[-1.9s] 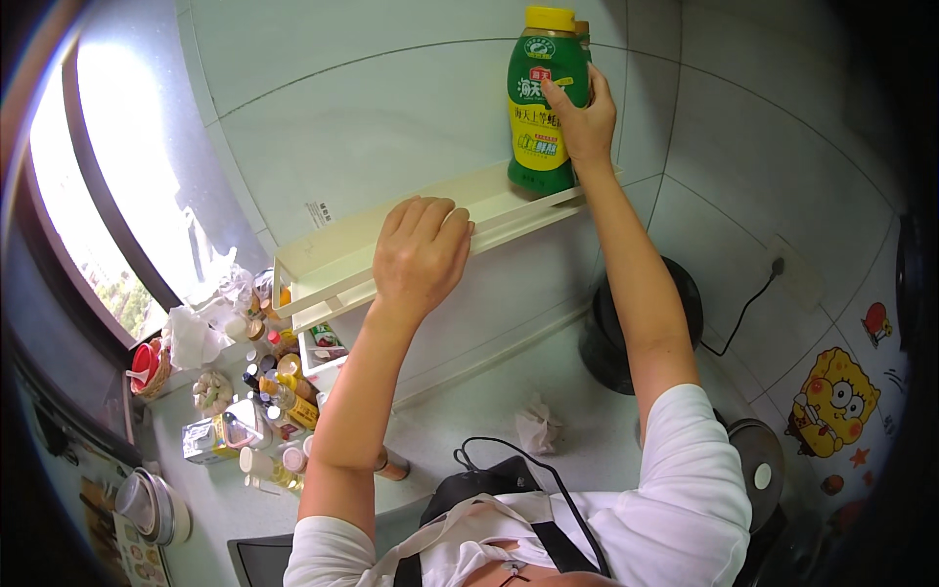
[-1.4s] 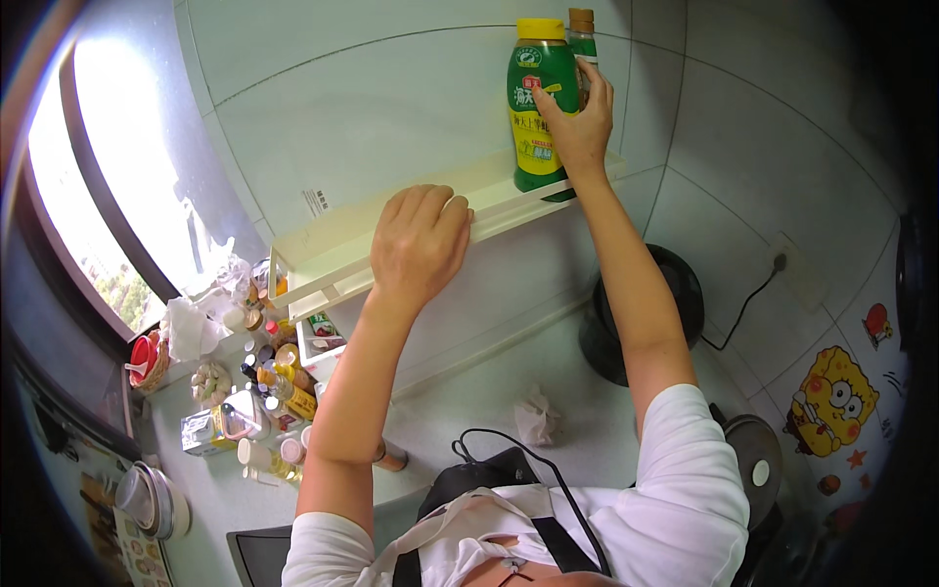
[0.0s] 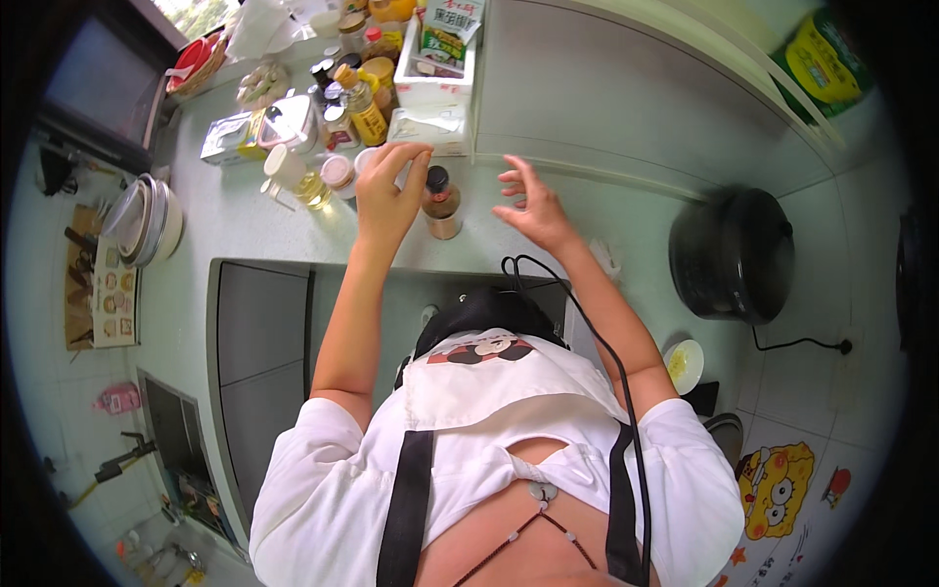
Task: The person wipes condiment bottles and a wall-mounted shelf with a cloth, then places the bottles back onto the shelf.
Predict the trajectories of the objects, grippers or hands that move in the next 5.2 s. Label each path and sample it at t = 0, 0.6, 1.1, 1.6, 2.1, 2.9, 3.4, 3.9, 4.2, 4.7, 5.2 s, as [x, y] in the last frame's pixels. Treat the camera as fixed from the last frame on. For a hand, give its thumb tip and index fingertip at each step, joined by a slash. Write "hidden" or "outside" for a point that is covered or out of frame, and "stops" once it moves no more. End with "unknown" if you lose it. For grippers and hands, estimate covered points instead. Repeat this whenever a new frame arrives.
soy sauce bottle with orange label: [442, 205] [445, 200] [546, 166] [820, 124] hidden outside outside [791, 8] stops
nearly empty translucent squeeze bottle: [367, 164] [367, 164] [367, 164] [367, 164] [367, 164] [367, 164] [367, 164] [367, 164] [367, 164] [367, 164] [385, 174]
left hand: [424, 153]/[426, 146] [408, 215]/[400, 195] [458, 192]/[459, 162] [609, 60]/[628, 35] [744, 15]/outside [719, 8]/outside [713, 7]/outside [719, 27]/[748, 15] [541, 100]/[563, 69] [351, 242]/[351, 223] [327, 260]/[323, 240]
right hand: [494, 211]/[508, 163] [439, 230]/[450, 186] [525, 212]/[553, 144] [789, 150]/[806, 99] unknown

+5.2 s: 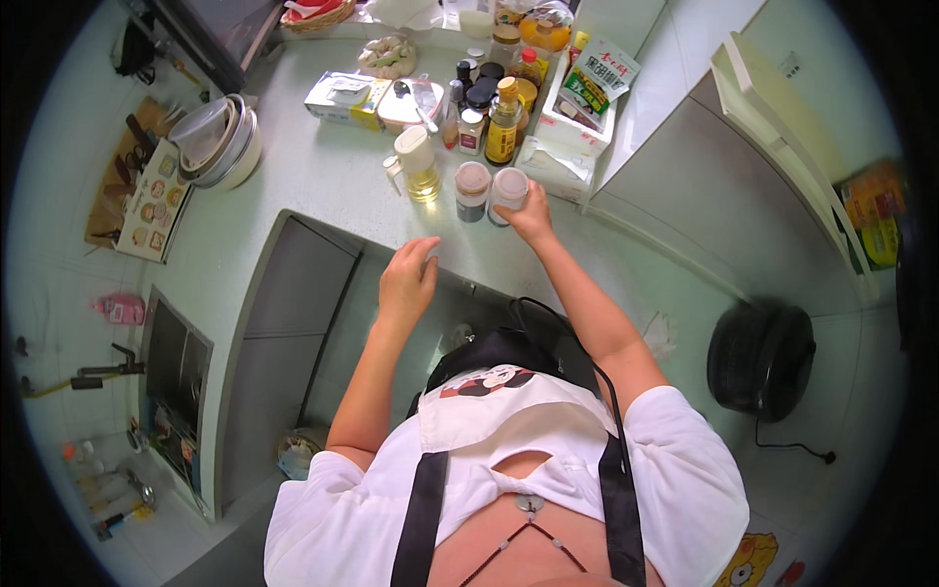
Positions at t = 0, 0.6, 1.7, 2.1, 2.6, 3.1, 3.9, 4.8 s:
nearly empty translucent squeeze bottle: [506, 195] [703, 237] [851, 156] [846, 155] [861, 166] stops
translucent squeeze bottle of dark sauce: [471, 191] [471, 191] [471, 191] [471, 191] [471, 191] [471, 191] [471, 191] [493, 187]
left hand: [433, 259]/[435, 239] [595, 237]/[614, 199] [817, 154]/[825, 139] [813, 153]/[821, 142] [811, 153]/[819, 142] [809, 154]/[816, 144] [524, 223]/[530, 215] [433, 218]/[435, 205]
right hand: [493, 210]/[518, 179] [681, 254]/[707, 197] [860, 149]/[876, 147] [858, 160]/[880, 157] [836, 177]/[845, 155] [852, 212]/[859, 189] [571, 212]/[570, 200] [478, 203]/[499, 176]

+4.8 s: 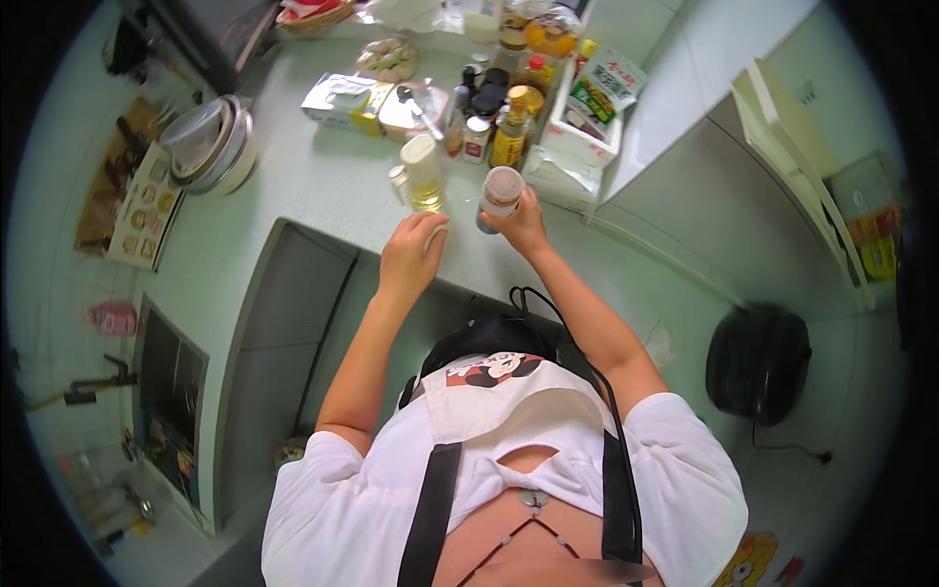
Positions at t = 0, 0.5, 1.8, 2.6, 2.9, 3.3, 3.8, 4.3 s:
translucent squeeze bottle of dark sauce: [499, 198] [762, 236] [835, 137] [849, 155] stops
left hand: [441, 232]/[442, 219] [647, 175]/[670, 161] [801, 120]/[802, 101] [803, 147]/[801, 132] [808, 151]/[816, 137] [586, 170]/[594, 150] [375, 283]/[373, 271] [347, 297]/[344, 285]
right hand: [482, 214]/[504, 186] [712, 258]/[747, 202] [822, 126]/[833, 113] [831, 200]/[829, 170] [837, 206]/[837, 180] [742, 219]/[740, 203] [454, 196]/[451, 181] [392, 200]/[403, 181]

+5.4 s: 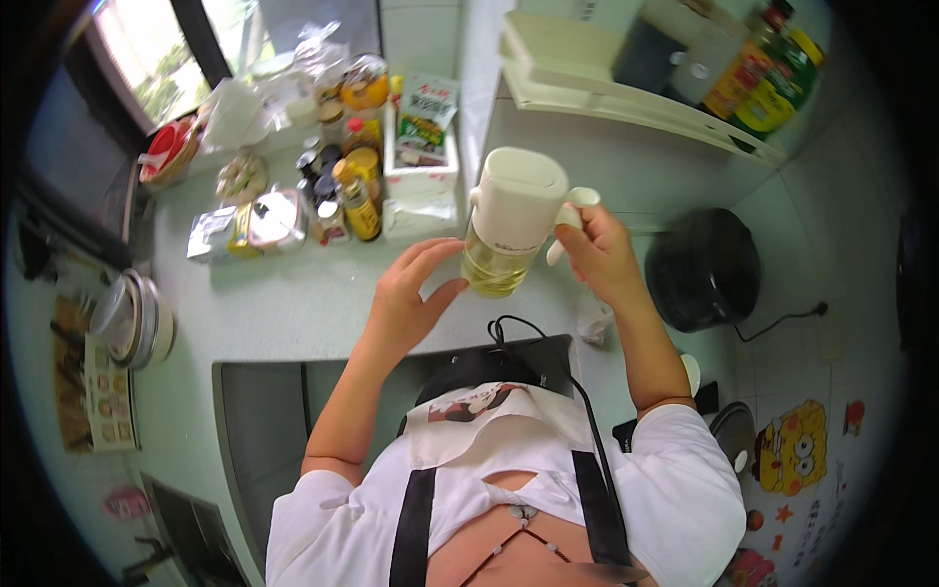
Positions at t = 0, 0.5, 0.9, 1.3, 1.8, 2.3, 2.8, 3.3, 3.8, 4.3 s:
glass oil dispenser with cream lid: [511, 220] [715, 52] outside outside [581, 2] [569, 23] hidden hidden hidden hidden
crumpled white wiping cloth: [594, 323] [594, 323] [594, 323] [594, 323] [594, 323] [594, 323] [590, 309] [599, 281] [521, 260] [584, 299]
left hand: [455, 279]/[455, 245] [622, 81]/[625, 23] [572, 17]/outside [541, 33]/[524, 9] [538, 37]/[522, 17] [482, 177]/[491, 164] [461, 299]/[464, 293] [442, 338]/[444, 332] [438, 350]/[439, 345] [436, 346]/[437, 339]
right hand: [549, 223]/[547, 214] [802, 58]/[765, 49] outside outside/[623, 9] outside [718, 158]/[721, 138] [576, 325]/[587, 301] [584, 295]/[586, 278] [517, 265]/[513, 254] [579, 312]/[575, 296]

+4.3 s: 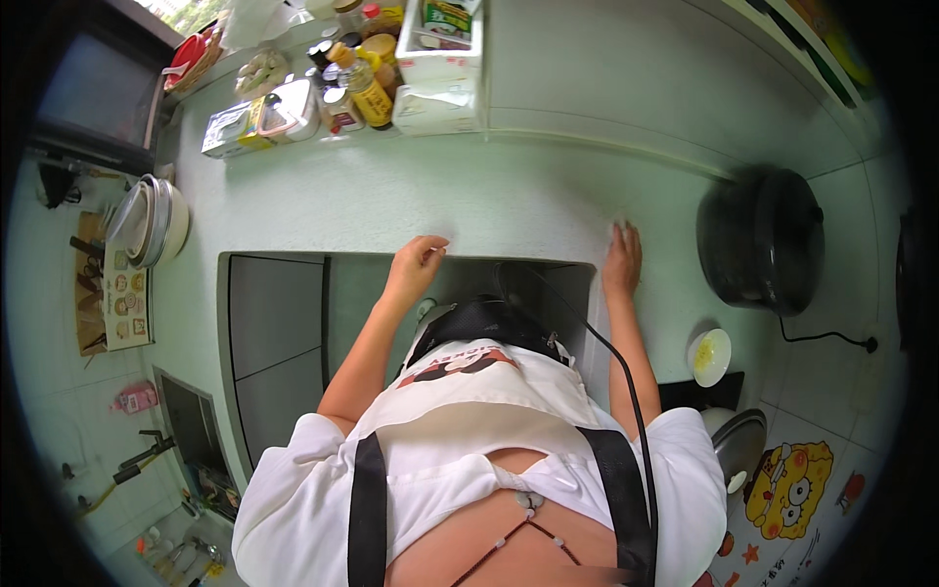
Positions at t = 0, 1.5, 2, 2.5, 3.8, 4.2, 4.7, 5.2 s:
crumpled white wiping cloth: [621, 227] [518, 231] [438, 196] [245, 238] [235, 210] [250, 248] [420, 235] [498, 349]
left hand: [438, 250]/[442, 243] [332, 306]/[334, 299] [276, 290]/[279, 284] [214, 276]/[218, 270] [202, 312]/[205, 307] [208, 281]/[211, 275] [236, 252]/[242, 247] [295, 271]/[303, 267]
right hand: [614, 242]/[612, 223] [540, 256]/[527, 235] [449, 213]/[445, 190] [248, 249]/[237, 242] [236, 225]/[226, 217] [255, 269]/[244, 261] [434, 259]/[421, 234] [503, 349]/[516, 338]

